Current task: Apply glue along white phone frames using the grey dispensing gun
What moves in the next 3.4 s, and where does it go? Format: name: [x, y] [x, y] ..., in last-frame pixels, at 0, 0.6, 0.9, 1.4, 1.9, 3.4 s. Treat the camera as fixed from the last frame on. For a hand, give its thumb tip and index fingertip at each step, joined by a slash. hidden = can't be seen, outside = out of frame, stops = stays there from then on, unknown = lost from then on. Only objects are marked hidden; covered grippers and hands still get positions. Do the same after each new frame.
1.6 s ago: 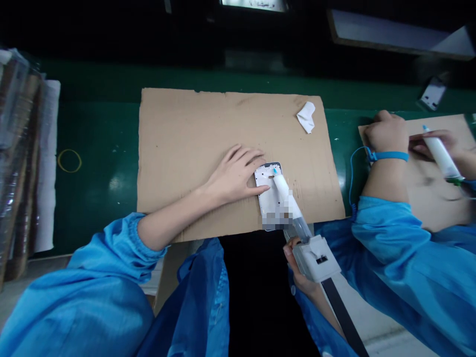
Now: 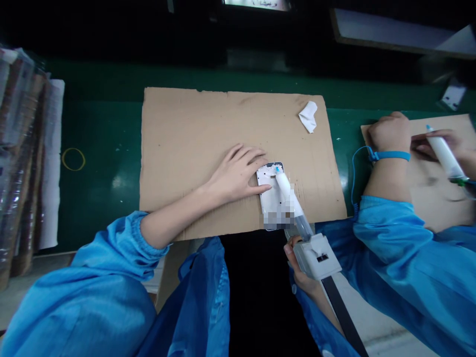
right hand: [362, 133]/[361, 133] [366, 128]/[355, 135] [368, 124]/[350, 130] [366, 124]/[350, 127] [362, 127]/[350, 132] [368, 128]/[366, 129]

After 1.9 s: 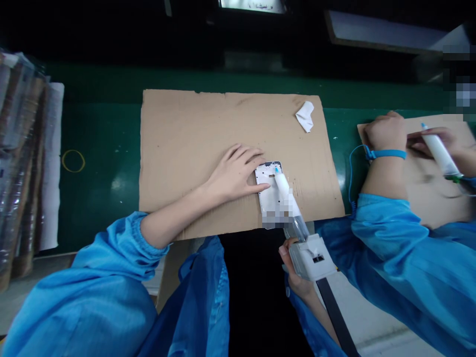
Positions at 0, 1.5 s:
right hand: [359, 126]/[347, 132] [365, 127]/[363, 128]

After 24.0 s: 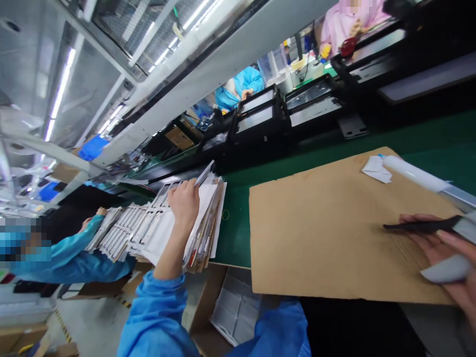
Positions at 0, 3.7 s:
white phone frame: [203, 175] [360, 248]
left hand: [198, 186]/[199, 181] [354, 235]/[349, 214]

